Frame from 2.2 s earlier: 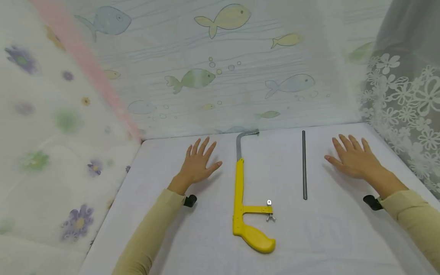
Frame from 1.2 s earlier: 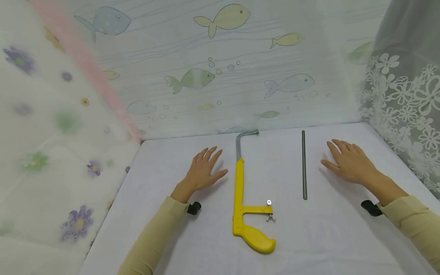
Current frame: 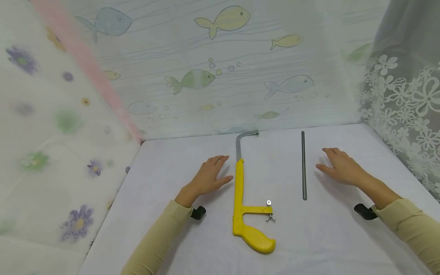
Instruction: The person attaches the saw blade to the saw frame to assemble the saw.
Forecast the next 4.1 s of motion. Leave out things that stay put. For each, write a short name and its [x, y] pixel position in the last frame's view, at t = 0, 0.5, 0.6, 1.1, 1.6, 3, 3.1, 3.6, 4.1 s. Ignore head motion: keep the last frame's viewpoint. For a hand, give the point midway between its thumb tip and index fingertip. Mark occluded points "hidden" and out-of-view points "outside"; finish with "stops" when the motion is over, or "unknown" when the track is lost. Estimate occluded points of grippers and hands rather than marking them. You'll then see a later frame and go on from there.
left hand: [229, 167] [233, 171] [234, 172] [238, 177] [243, 185] [257, 205] [257, 205] [259, 208] [259, 210]
right hand: [317, 157] [314, 159] [313, 160] [308, 163] [305, 167] stops

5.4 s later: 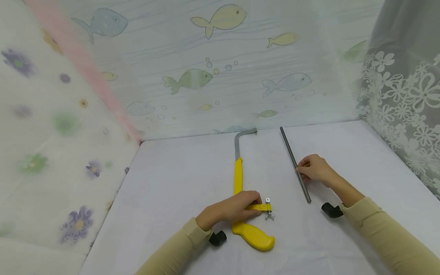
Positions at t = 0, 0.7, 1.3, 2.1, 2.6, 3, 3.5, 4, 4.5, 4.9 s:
dark metal saw blade: [296, 165] [282, 165] [275, 164] [268, 163] [268, 163] [268, 163] [267, 164] [265, 164] stops
right hand: [295, 169] [282, 170] [275, 169] [268, 167] [268, 168] [267, 168] [267, 170] [265, 172] stops

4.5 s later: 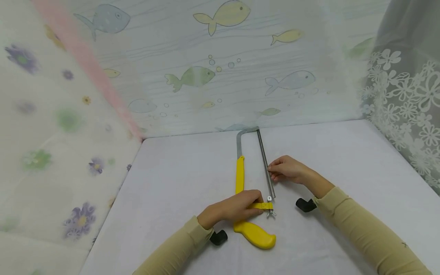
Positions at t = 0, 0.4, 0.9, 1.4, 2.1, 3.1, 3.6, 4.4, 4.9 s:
right hand: [265, 171] [264, 171] [263, 172] [264, 172] [267, 174] [273, 195] [274, 207] [272, 213] [275, 215]

